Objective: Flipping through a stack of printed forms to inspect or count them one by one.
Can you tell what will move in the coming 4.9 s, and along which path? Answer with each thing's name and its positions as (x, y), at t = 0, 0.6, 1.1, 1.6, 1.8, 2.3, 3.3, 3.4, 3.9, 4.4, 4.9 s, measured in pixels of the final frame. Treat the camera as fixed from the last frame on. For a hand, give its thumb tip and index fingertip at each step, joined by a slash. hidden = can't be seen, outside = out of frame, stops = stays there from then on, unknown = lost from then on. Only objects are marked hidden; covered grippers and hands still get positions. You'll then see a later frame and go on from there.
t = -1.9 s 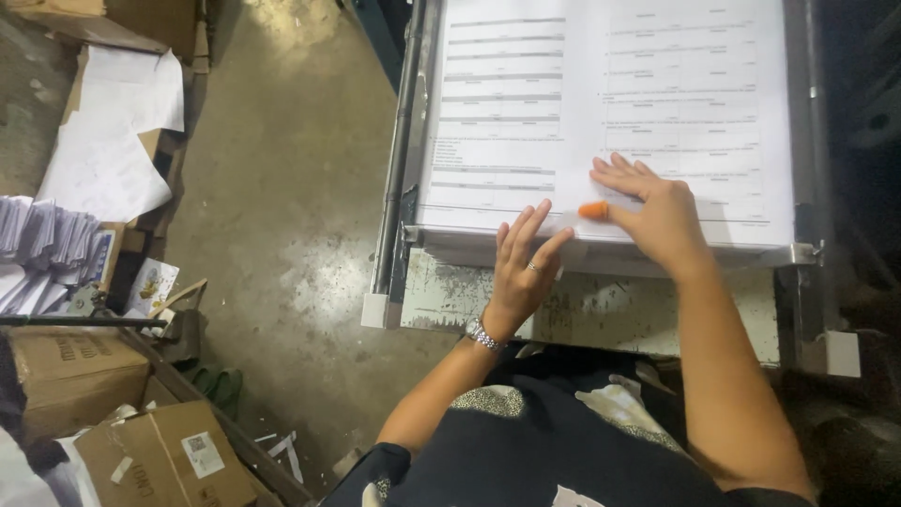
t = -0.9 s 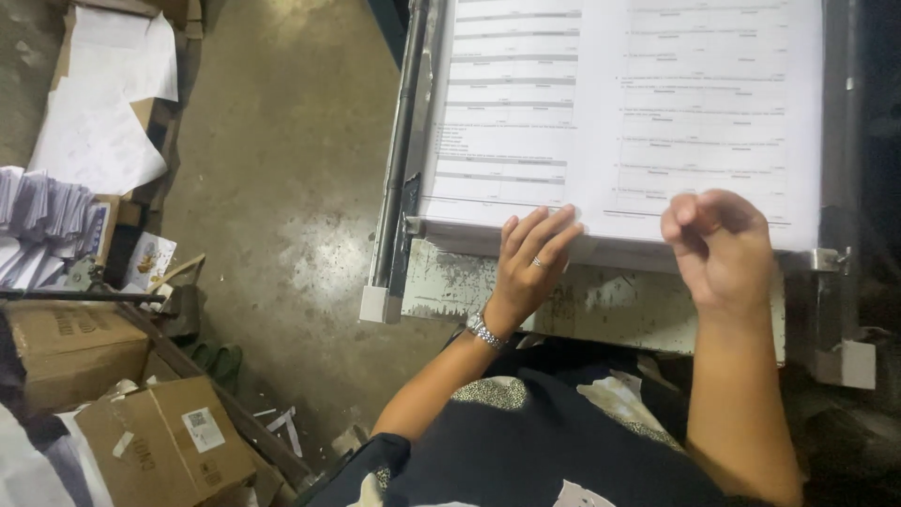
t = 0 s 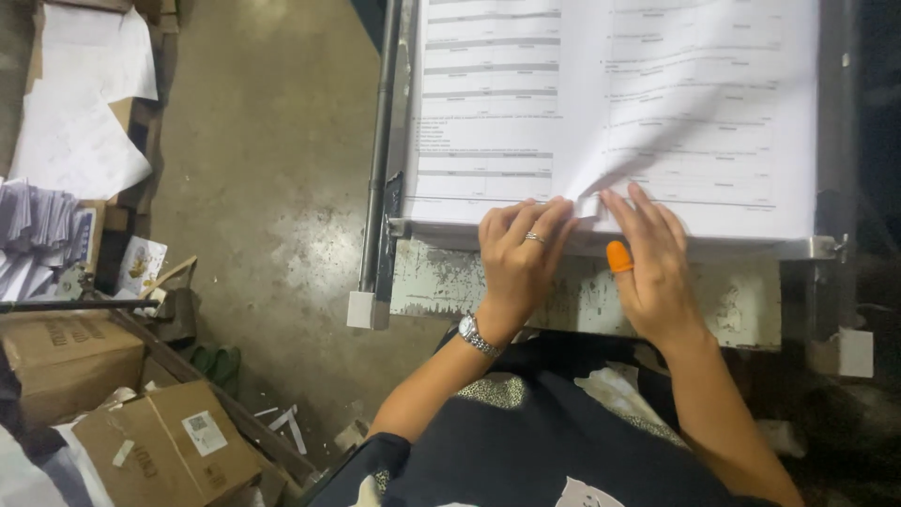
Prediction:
left hand: (575, 221)/(569, 202) (575, 212)/(571, 208) (563, 223)/(568, 209) (562, 220)/(566, 204) (561, 222)/(566, 212) (569, 226)/(566, 209) (583, 247)/(574, 223) (584, 246)/(574, 223) (577, 244)/(578, 213) (583, 255)/(585, 228) (585, 254)/(585, 221)
right hand: (609, 244)/(609, 198) (600, 265)/(605, 226) (616, 258)/(618, 216) (624, 260)/(623, 220) (635, 259)/(625, 223) (633, 253)/(637, 210) (642, 251)/(641, 212) (640, 253)/(641, 214) (651, 259)/(653, 219) (644, 253)/(647, 213) (660, 268)/(661, 228)

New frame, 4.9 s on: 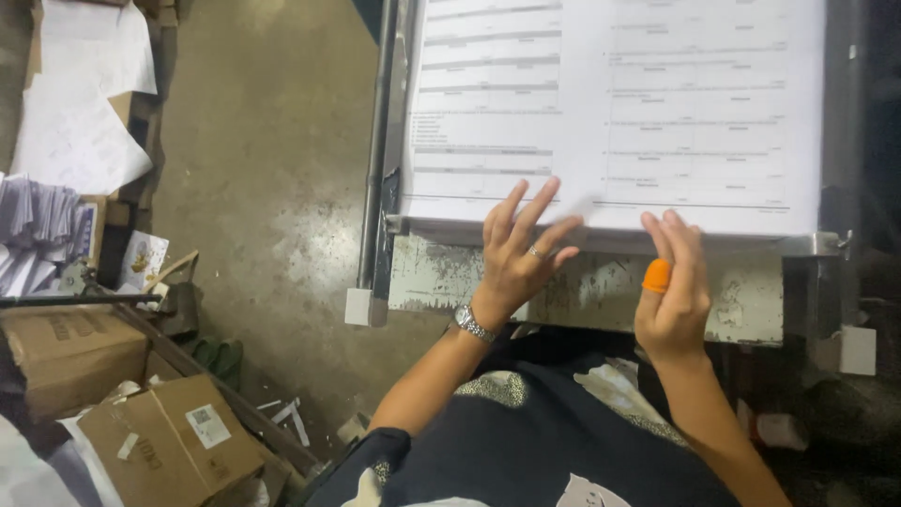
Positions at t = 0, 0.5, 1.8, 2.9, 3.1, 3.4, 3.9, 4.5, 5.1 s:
left hand: (581, 251)/(582, 218) (589, 255)/(588, 223) (587, 254)/(586, 208) (579, 249)/(576, 214) (574, 251)/(576, 217) (571, 249)/(568, 223) (566, 248)/(568, 219) (567, 247)/(567, 222) (563, 241)/(569, 219)
right hand: (657, 266)/(658, 224) (647, 247)/(645, 210) (661, 260)/(667, 215) (646, 221)/(677, 203) (615, 207)/(630, 131) (642, 172)/(620, 141) (617, 175)/(609, 140) (617, 174)/(603, 152) (633, 169)/(610, 147)

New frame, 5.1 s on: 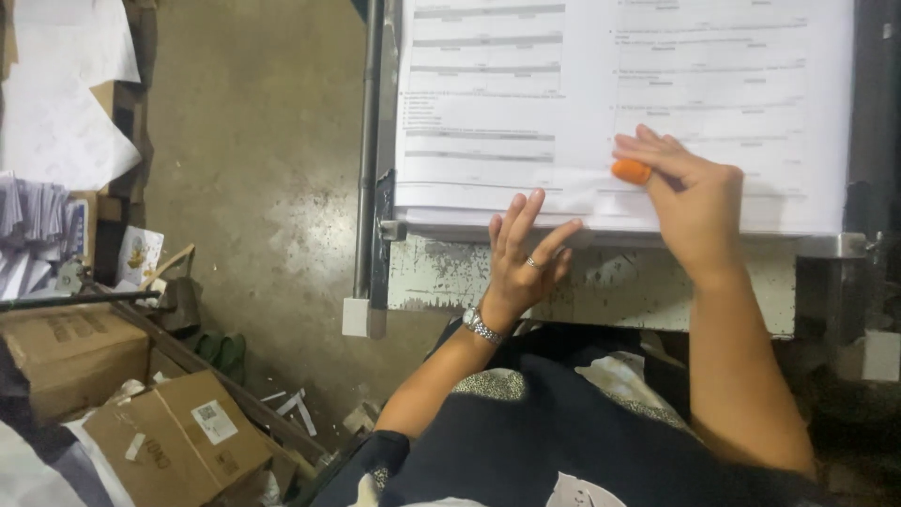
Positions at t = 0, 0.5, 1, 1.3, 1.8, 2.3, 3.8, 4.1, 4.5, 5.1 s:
right hand: (645, 170)/(620, 147) (668, 265)/(669, 240) (613, 254)/(607, 213) (602, 253)/(605, 209) (620, 266)/(618, 216) (618, 246)/(613, 208) (624, 246)/(612, 217) (623, 242)/(611, 209) (625, 251)/(610, 206) (621, 251)/(604, 198)

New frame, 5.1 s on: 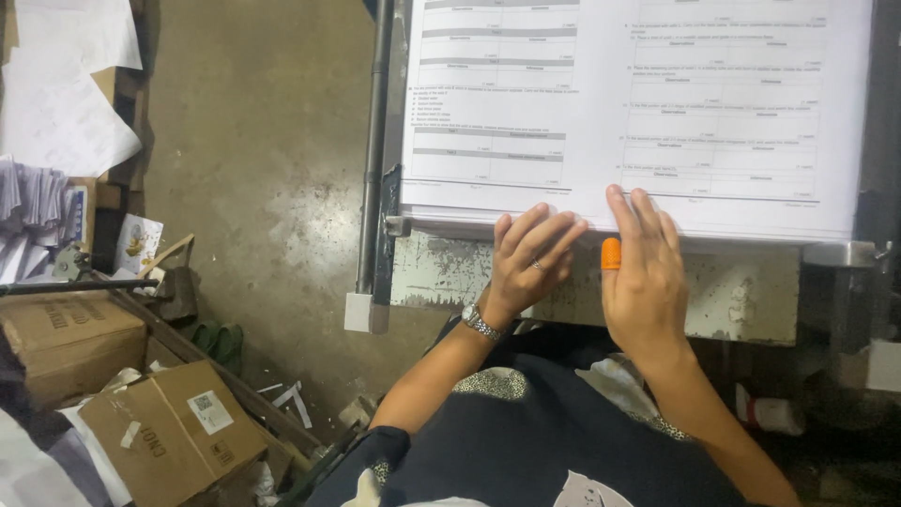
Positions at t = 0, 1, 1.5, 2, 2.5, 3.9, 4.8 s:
right hand: (627, 249)/(611, 194) (657, 194)/(656, 176) (628, 187)/(617, 160) (611, 211)/(619, 143) (615, 193)/(612, 145) (608, 190)/(604, 135) (624, 176)/(607, 139)

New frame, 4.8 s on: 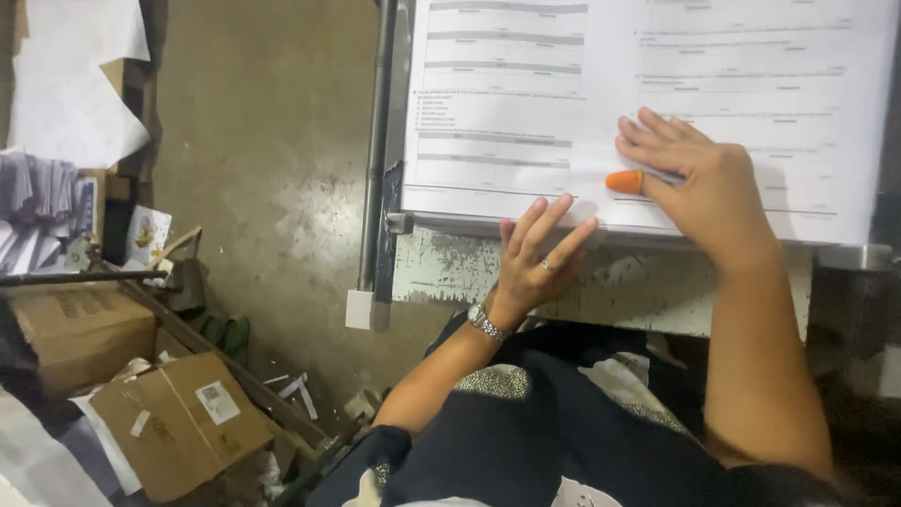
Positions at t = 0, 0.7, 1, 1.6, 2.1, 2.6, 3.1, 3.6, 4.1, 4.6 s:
white printed form sheet: (645, 113) (646, 120) (643, 119) (647, 122) (647, 112) (643, 121) (645, 121) (657, 107) (649, 90) (652, 66)
right hand: (632, 175)/(615, 137) (627, 164)/(622, 121) (623, 194)/(613, 144) (617, 204)/(615, 148) (625, 201)/(619, 141) (637, 161)/(611, 127) (620, 177)/(602, 147) (674, 128)/(660, 105) (694, 128)/(695, 112) (730, 110)/(728, 104)

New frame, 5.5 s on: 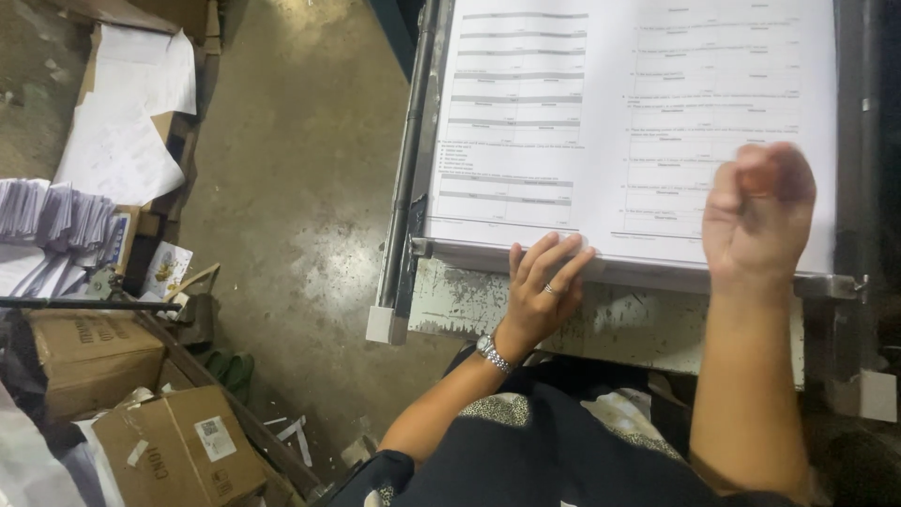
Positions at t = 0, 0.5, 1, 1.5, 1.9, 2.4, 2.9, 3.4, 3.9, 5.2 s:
white printed form sheet: (633, 127) (632, 138) (629, 138) (633, 138) stops
right hand: (742, 179)/(774, 149) (595, 223)/(598, 169) (609, 231)/(607, 167) (625, 204)/(612, 165) (616, 214)/(604, 186) (612, 225)/(607, 190) (612, 235)/(607, 192) (631, 227)/(617, 186) (619, 223)/(617, 182) (623, 202)/(610, 186)

